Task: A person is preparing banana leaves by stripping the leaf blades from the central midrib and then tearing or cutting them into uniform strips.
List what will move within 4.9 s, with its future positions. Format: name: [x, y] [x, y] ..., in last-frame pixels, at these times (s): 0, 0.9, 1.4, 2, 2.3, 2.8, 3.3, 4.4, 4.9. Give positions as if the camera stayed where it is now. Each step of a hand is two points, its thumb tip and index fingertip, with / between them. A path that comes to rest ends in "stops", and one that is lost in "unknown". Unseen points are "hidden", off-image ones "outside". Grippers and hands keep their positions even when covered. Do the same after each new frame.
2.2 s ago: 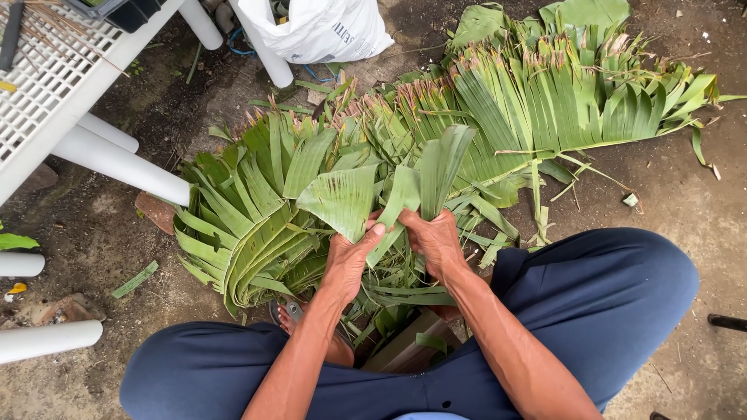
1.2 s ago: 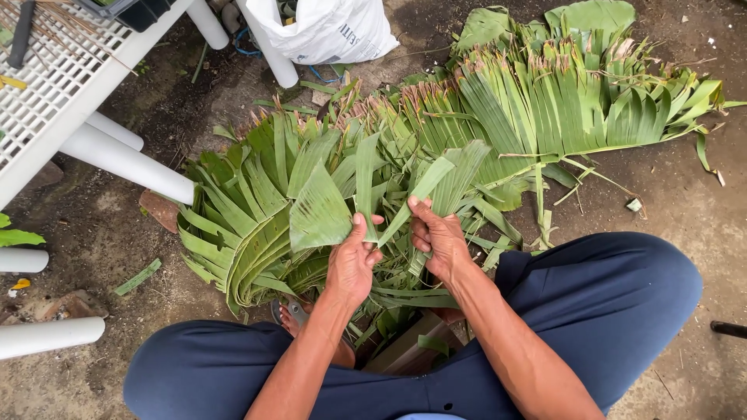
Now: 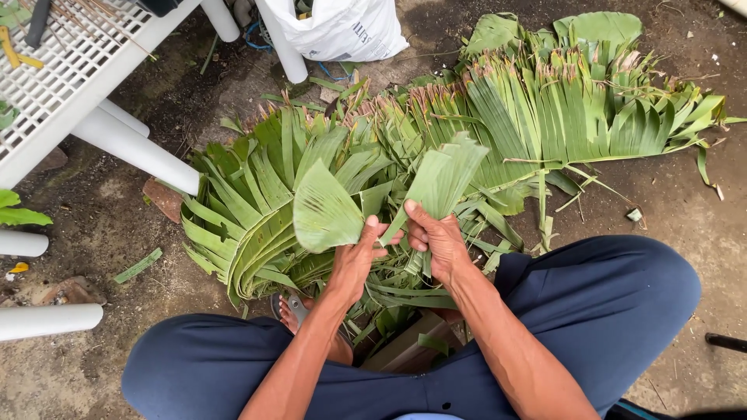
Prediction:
fan-shaped banana leaf piece: [324, 211] [313, 210] [310, 221] [370, 200] [371, 202] [368, 201] [369, 200] [373, 202] [372, 205]
bunch of banana leaf strips: [444, 184] [461, 187] [448, 170] [439, 165] [440, 166] [438, 168] [443, 168] [441, 168] [435, 171]
left hand: [378, 210]/[397, 227] [355, 218]/[379, 226] [353, 222]/[377, 229] [367, 227]/[369, 236] [375, 227]/[371, 233] [375, 227]/[371, 223] [375, 228]/[372, 221] [380, 231]/[376, 223] [389, 233]/[379, 220]
right hand: [409, 207]/[413, 205] [451, 183]/[443, 198] [417, 188]/[402, 211] [395, 219]/[404, 218] [397, 217]/[405, 217] [395, 219]/[402, 214] [407, 209]/[407, 216] [399, 221]/[405, 221] [396, 227]/[404, 230]

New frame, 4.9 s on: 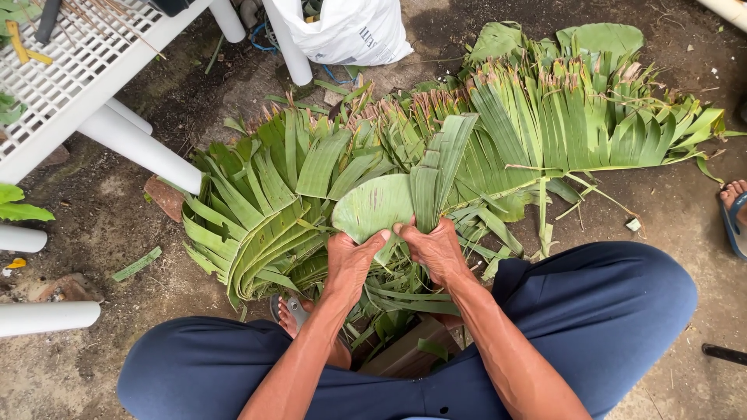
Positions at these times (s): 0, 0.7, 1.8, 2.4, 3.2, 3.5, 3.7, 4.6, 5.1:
fan-shaped banana leaf piece: [373, 208] [375, 209] [330, 202] [356, 200] [385, 204] [387, 205] [387, 206] [380, 206] [377, 211]
bunch of banana leaf strips: [438, 175] [442, 174] [460, 197] [451, 180] [459, 173] [458, 173] [458, 173] [492, 192] [451, 180]
left hand: [390, 236]/[380, 223] [392, 238]/[384, 221] [358, 217]/[338, 206] [365, 219]/[368, 218] [377, 230]/[378, 232] [382, 230]/[383, 231] [383, 229]/[384, 228] [373, 219]/[381, 217] [364, 223]/[377, 224]
right hand: [397, 230]/[406, 234] [396, 224]/[404, 225] [428, 198]/[431, 212] [407, 219]/[413, 211] [399, 220]/[424, 216] [399, 220]/[425, 215] [400, 222]/[425, 216] [447, 186]/[450, 190] [398, 215]/[412, 219]

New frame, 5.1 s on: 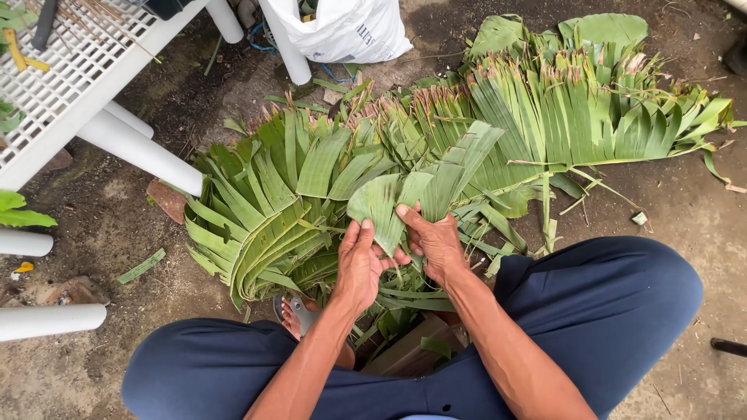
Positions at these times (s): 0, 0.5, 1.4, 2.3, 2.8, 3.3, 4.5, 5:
fan-shaped banana leaf piece: [378, 208] [353, 187] [379, 199] [387, 209] [388, 209] [338, 213] hidden hidden
bunch of banana leaf strips: [453, 175] [462, 187] [449, 170] [444, 167] [445, 169] [483, 183] [385, 205] [374, 208]
left hand: [365, 220]/[379, 221] [343, 217]/[354, 217] [387, 233]/[387, 236] [381, 228]/[382, 231] [386, 232]/[388, 232] [347, 219]/[348, 216] [383, 234]/[380, 232] [397, 251]/[398, 238]
right hand: [400, 211]/[414, 215] [417, 198]/[425, 206] [410, 213]/[405, 196] [395, 227]/[400, 220] [396, 224]/[404, 221] [435, 203]/[449, 203] [375, 262]/[369, 253] [372, 278]/[362, 262]

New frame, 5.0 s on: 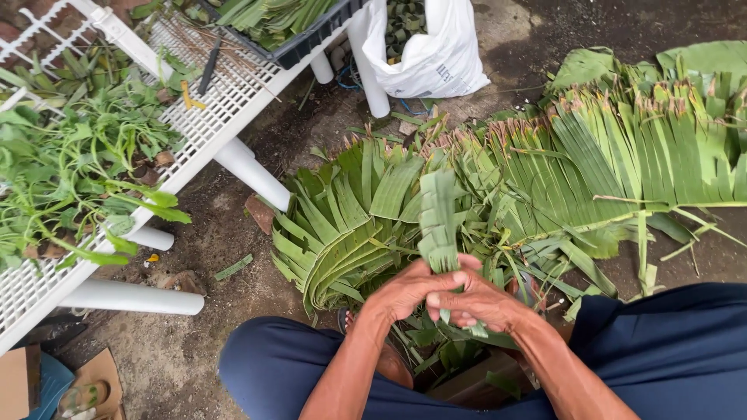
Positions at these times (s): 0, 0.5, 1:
bunch of banana leaf strips: [440, 233] [362, 197] [323, 168]
left hand: [461, 276]/[462, 264] [381, 194]/[393, 204] [365, 192]/[368, 200]
right hand: [434, 301]/[425, 285] [433, 280]/[400, 271] [433, 200]/[401, 203]

